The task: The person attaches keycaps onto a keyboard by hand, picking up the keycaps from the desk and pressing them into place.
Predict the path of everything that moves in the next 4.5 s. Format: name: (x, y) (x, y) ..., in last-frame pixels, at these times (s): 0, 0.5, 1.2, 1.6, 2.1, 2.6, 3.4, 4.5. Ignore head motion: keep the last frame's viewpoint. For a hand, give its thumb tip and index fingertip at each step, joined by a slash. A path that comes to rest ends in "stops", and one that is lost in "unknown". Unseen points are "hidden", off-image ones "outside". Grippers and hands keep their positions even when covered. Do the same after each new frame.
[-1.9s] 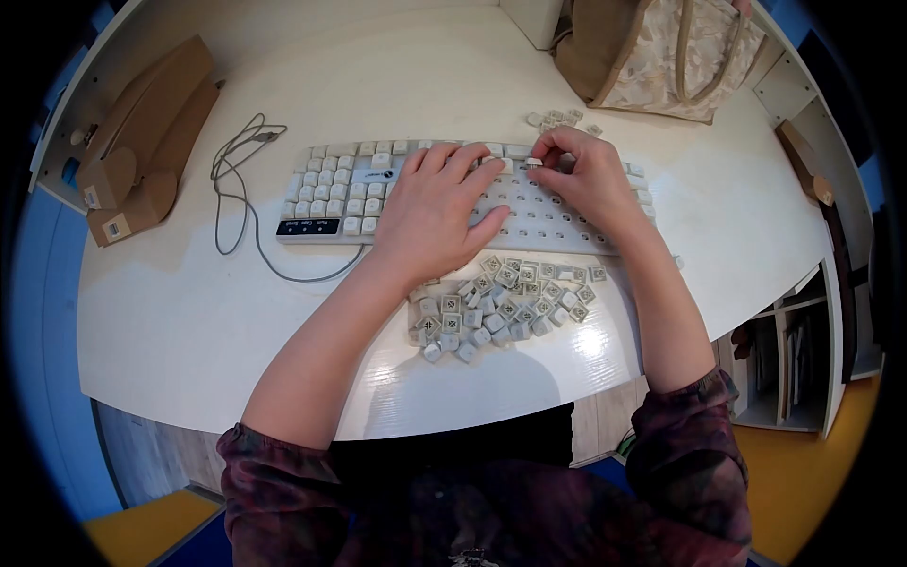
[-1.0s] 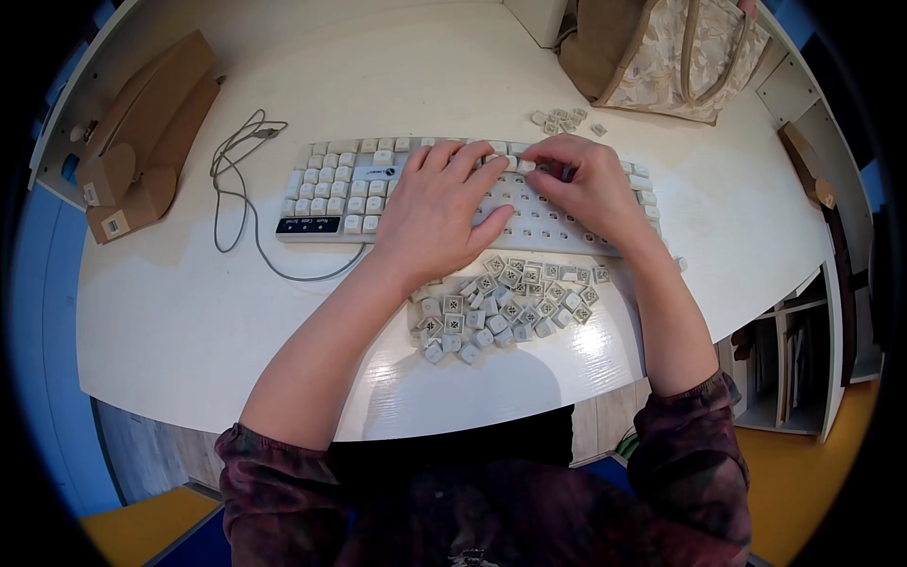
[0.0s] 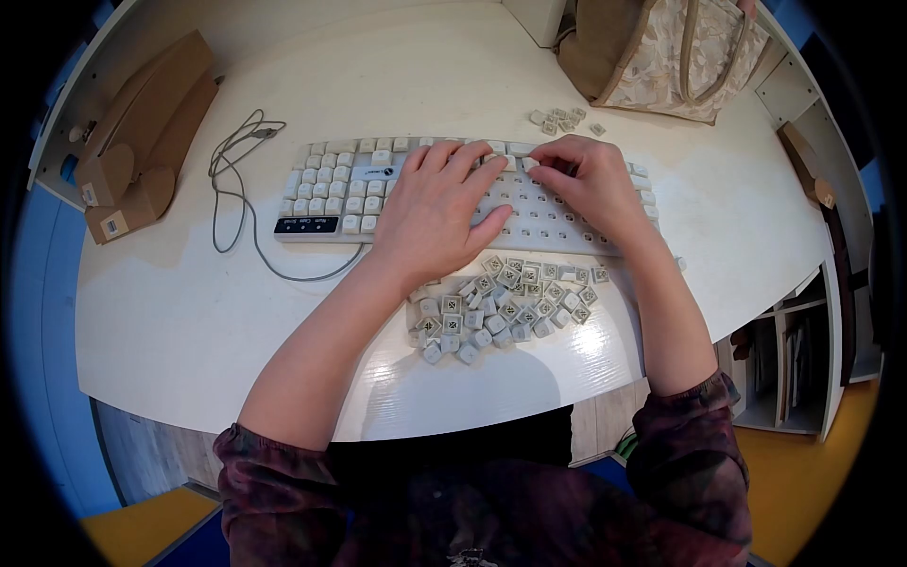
right hand: (534, 171)/(538, 161) (532, 168)/(535, 158) (535, 171)/(533, 160) (543, 177)/(535, 163) (550, 174)/(537, 165) (585, 145)/(591, 139) (522, 180)/(524, 159) (521, 180)/(519, 156)

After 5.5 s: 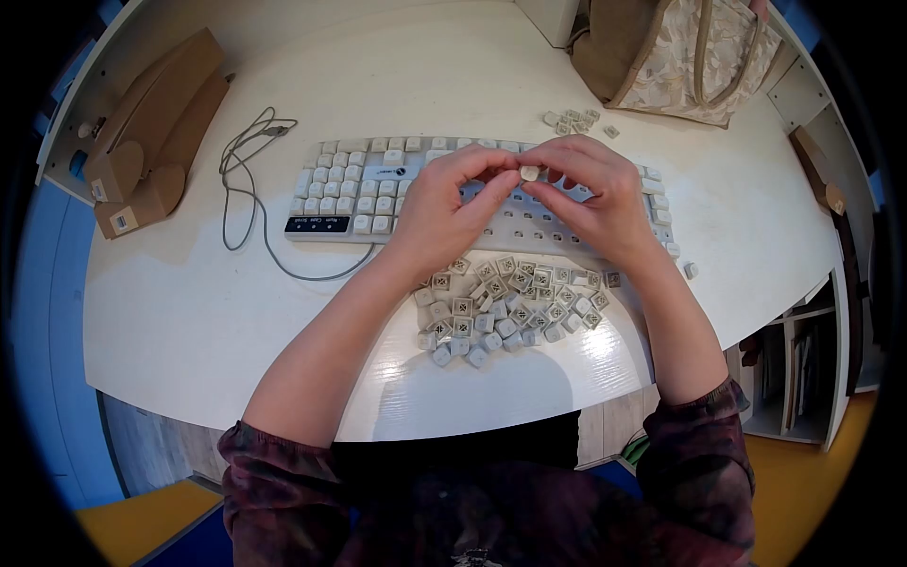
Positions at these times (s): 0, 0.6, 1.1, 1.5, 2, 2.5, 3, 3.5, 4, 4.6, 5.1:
white keycap: (529, 173) (534, 180) (533, 182) (534, 184) (532, 186) (525, 188) (525, 191) (547, 188) (565, 186) (528, 183) (531, 181)
left hand: (511, 179)/(514, 167) (512, 182)/(512, 176) (516, 185)/(510, 188) (515, 184)/(511, 187) (516, 189)/(511, 188) (512, 187)/(510, 183) (518, 185)/(516, 183) (520, 193)/(516, 186) (520, 196)/(516, 192) (524, 197)/(516, 185) (517, 183)/(518, 183)
right hand: (534, 185)/(527, 159) (525, 190)/(541, 168) (520, 194)/(544, 176) unknown

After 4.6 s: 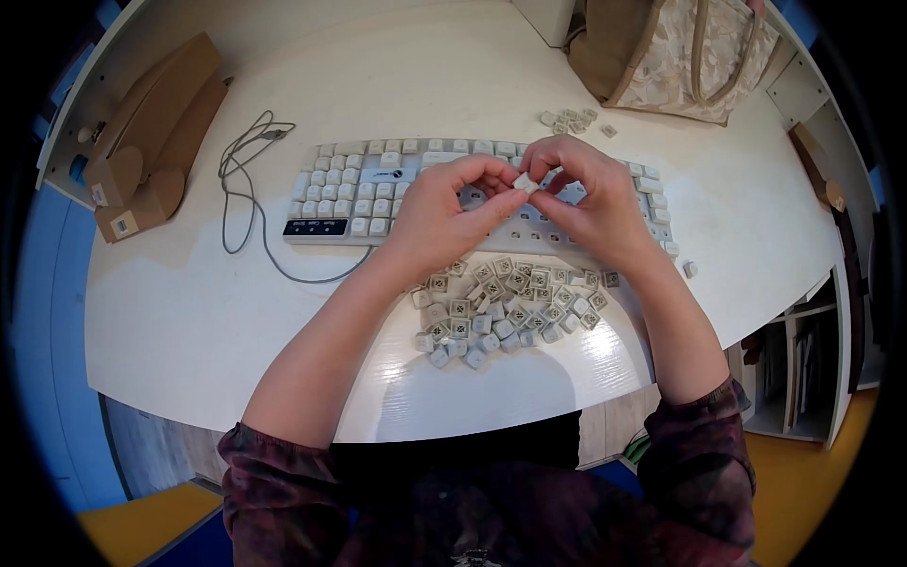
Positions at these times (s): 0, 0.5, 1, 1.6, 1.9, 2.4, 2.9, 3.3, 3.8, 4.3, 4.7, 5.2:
left hand: (521, 198)/(513, 186) (513, 185)/(515, 184) stops

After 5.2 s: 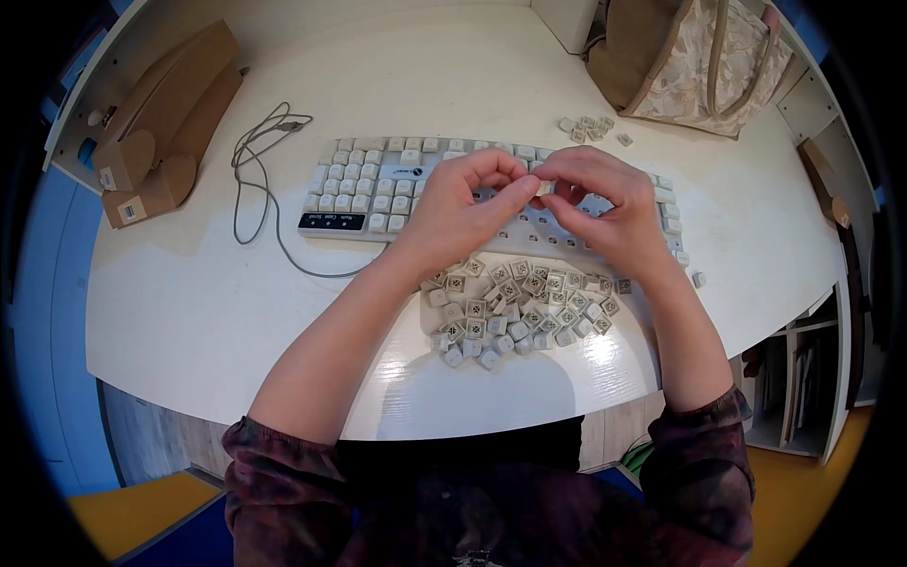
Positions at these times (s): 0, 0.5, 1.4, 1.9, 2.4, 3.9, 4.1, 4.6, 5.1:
white keycap: (544, 187) (537, 178) (547, 174) (544, 179) (543, 179) (577, 148) (569, 162) (552, 165) (553, 167)
left hand: (531, 184)/(528, 188) (526, 182)/(524, 184) (532, 188)/(534, 187) (531, 185)/(530, 187) (529, 186)/(531, 187) (536, 256)/(538, 204) (532, 250)/(527, 204) (535, 246)/(525, 185) (553, 245)/(548, 166)

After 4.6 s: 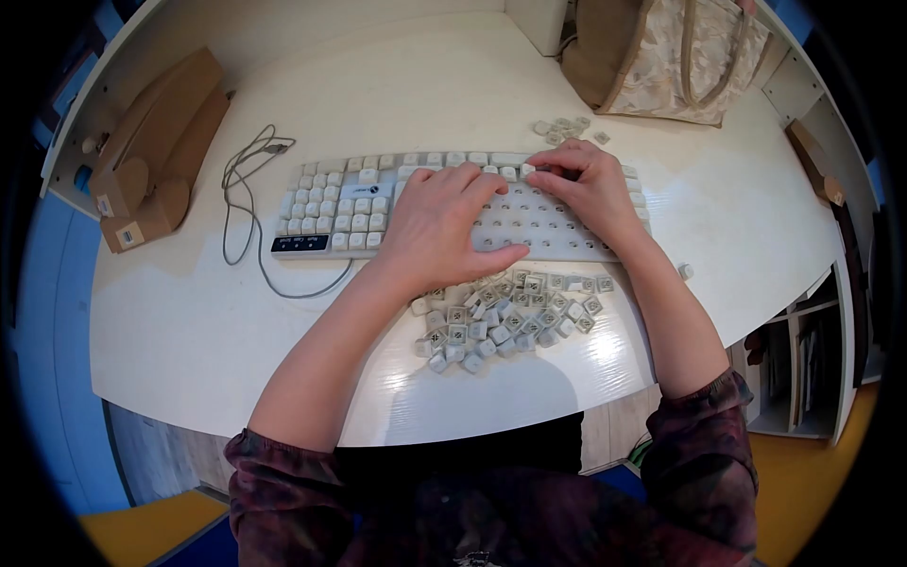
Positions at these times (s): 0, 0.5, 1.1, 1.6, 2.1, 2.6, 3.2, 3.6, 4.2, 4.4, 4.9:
white keycap: (601, 137) (601, 137) (604, 140) (607, 141) (566, 134) (530, 163) (529, 163) (531, 167) (531, 185) (533, 188) (544, 173)
left hand: (513, 251)/(499, 192) (532, 249)/(522, 171) (544, 242)/(521, 180) (535, 229)/(524, 177) (518, 195)/(519, 165) (524, 174)/(520, 167) (518, 170)/(526, 167) (517, 169)/(527, 175) (518, 170)/(525, 189) (519, 174)/(526, 193) (523, 213)/(525, 174)
right hand: (533, 181)/(533, 165) (532, 180)/(533, 169) (571, 150)/(558, 137) (601, 148)/(604, 140) (576, 134)/(558, 130) (542, 166)/(522, 158) (545, 170)/(523, 152) (543, 174)/(525, 154) (539, 193)/(531, 170) (541, 195)/(533, 166) (550, 183)/(549, 168)

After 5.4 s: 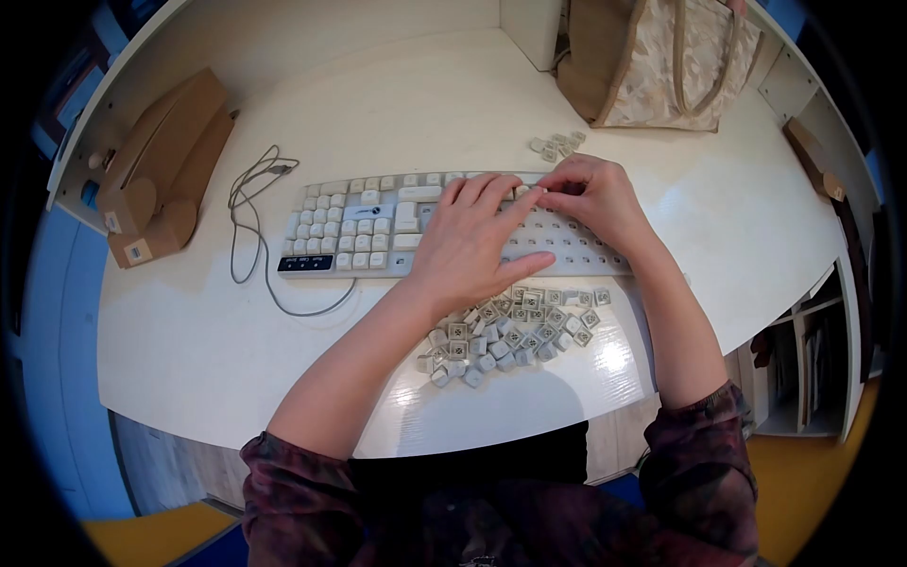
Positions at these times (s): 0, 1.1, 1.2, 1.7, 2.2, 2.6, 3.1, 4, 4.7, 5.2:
white keycap: hidden hidden hidden hidden hidden hidden hidden (577, 158) (524, 185) (526, 181)
left hand: (543, 257)/(532, 191) (543, 242)/(536, 190) (541, 242)/(535, 190) (544, 242)/(536, 187) (543, 241)/(536, 190) (543, 242)/(536, 194) (538, 238)/(535, 195) (527, 236)/(519, 190) (515, 192)/(513, 171) (514, 181)/(520, 164)
right hand: (542, 198)/(545, 187) (547, 195)/(544, 182) (546, 196)/(543, 183) (545, 193)/(544, 182) (546, 196)/(545, 183) (569, 161)/(559, 151) (562, 164)/(557, 146) (577, 150)/(570, 153) (536, 185)/(527, 178) (537, 189)/(530, 174)

